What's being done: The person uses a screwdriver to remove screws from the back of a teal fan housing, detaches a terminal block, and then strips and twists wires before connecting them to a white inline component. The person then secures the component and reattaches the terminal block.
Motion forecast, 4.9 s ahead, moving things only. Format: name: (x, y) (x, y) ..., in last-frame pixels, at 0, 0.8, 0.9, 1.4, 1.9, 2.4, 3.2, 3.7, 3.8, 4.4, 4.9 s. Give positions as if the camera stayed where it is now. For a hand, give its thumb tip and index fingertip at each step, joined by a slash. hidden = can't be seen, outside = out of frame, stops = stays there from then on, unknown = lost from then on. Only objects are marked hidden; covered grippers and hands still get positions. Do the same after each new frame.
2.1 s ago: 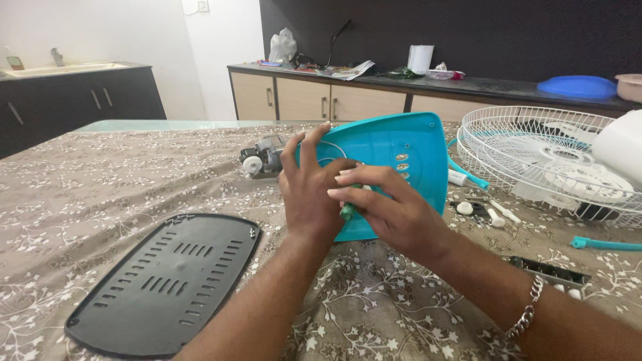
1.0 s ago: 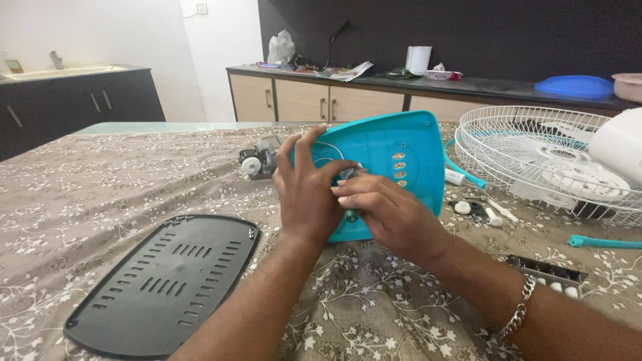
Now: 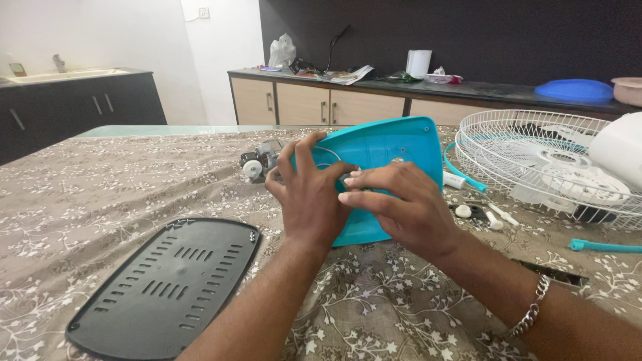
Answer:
green-handled screwdriver: (346, 183) (364, 189) (366, 189) (362, 178) (363, 177) (363, 176) hidden hidden hidden (365, 184) (388, 181)
right hand: (363, 204)/(349, 198) (364, 209)/(343, 204) (364, 209)/(343, 201) (366, 204)/(353, 185) (374, 198)/(363, 167) (371, 200)/(358, 186) (371, 204)/(365, 181) (373, 199)/(367, 181) (379, 196)/(368, 179) (370, 210)/(366, 203) (385, 199)/(365, 190)

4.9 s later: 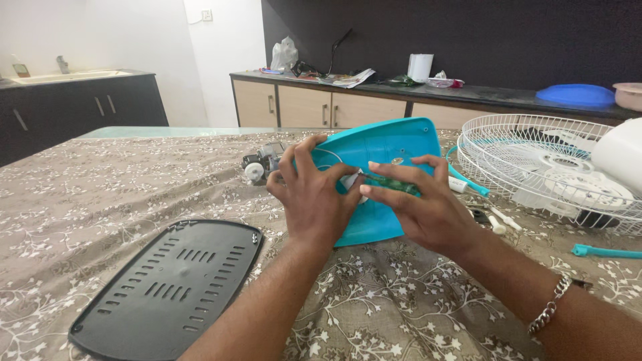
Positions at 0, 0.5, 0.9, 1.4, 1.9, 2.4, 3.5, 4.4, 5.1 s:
teal fan base housing: (373, 179) (373, 180) (372, 181) (370, 180) (373, 186) (371, 183) (361, 188) (363, 184) (362, 189)
green-handled screwdriver: (391, 183) (393, 186) (394, 189) hidden hidden (481, 165) (445, 216) (455, 243) (455, 243)
black switch block with white buttons: (575, 283) (575, 283) (575, 283) (575, 283) (575, 283) (575, 283) (575, 283) (575, 283) (544, 290)
left hand: (360, 188)/(351, 177) (359, 188)/(350, 179) (357, 183)/(349, 179) (360, 183)/(348, 178) (353, 190)/(351, 161) (313, 204)/(288, 170) (248, 229)/(245, 219) (277, 164)/(288, 182) (269, 165)/(278, 176)
right hand: (388, 202)/(368, 193) (378, 197)/(369, 183) (381, 205)/(380, 204) (383, 196)/(383, 193) (403, 158)/(422, 138) (460, 168)/(453, 170) (432, 222)/(431, 201) (503, 239)/(514, 236) (506, 272)/(496, 266)

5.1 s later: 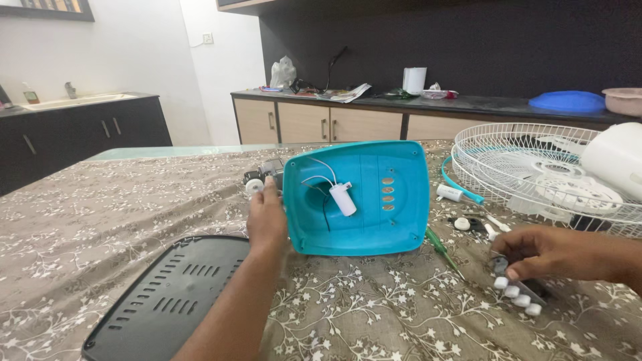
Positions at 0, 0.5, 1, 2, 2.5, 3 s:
black switch block with white buttons: (519, 286) (435, 199) (408, 193) (391, 198) (389, 196) (383, 198)
left hand: (267, 179)/(276, 189) (348, 164)/(333, 158) (405, 219)/(391, 185) (298, 173)/(259, 172) (276, 178)/(289, 187) (258, 174)/(275, 188)
right hand: (500, 272)/(491, 266) (440, 163)/(414, 184) (398, 187)/(407, 173) (397, 197)/(398, 179) (397, 200)/(420, 177) (396, 193)/(435, 163)

